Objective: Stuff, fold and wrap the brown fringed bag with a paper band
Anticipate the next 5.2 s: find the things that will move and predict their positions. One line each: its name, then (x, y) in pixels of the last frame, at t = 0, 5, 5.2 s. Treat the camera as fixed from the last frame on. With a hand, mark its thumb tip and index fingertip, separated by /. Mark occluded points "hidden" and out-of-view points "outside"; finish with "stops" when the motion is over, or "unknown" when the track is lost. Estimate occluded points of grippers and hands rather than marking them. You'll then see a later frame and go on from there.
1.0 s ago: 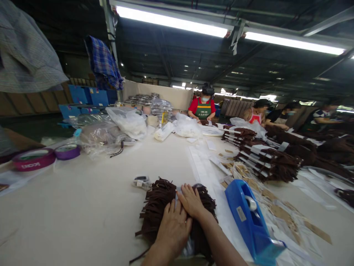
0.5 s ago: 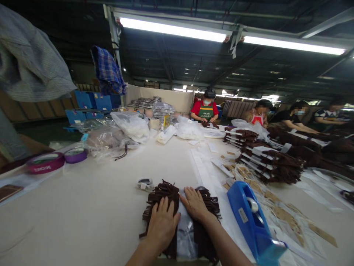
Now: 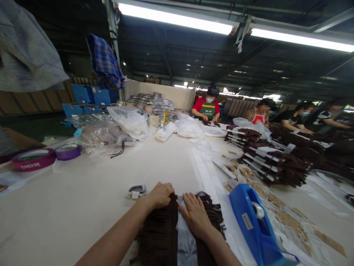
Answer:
brown fringed bag with paper band: (181, 231) outside outside
right hand: (180, 206)/(181, 195) outside outside

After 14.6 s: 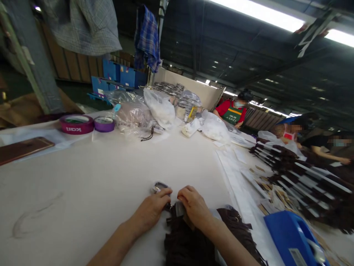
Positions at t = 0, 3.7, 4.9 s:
kraft paper hang tag with string: (188, 219) hidden (183, 205)
left hand: (162, 204)/(170, 206) (170, 193)/(168, 195) (168, 196)/(166, 198)
right hand: (180, 197)/(177, 201) (168, 205)/(165, 207) (184, 197)/(184, 191)

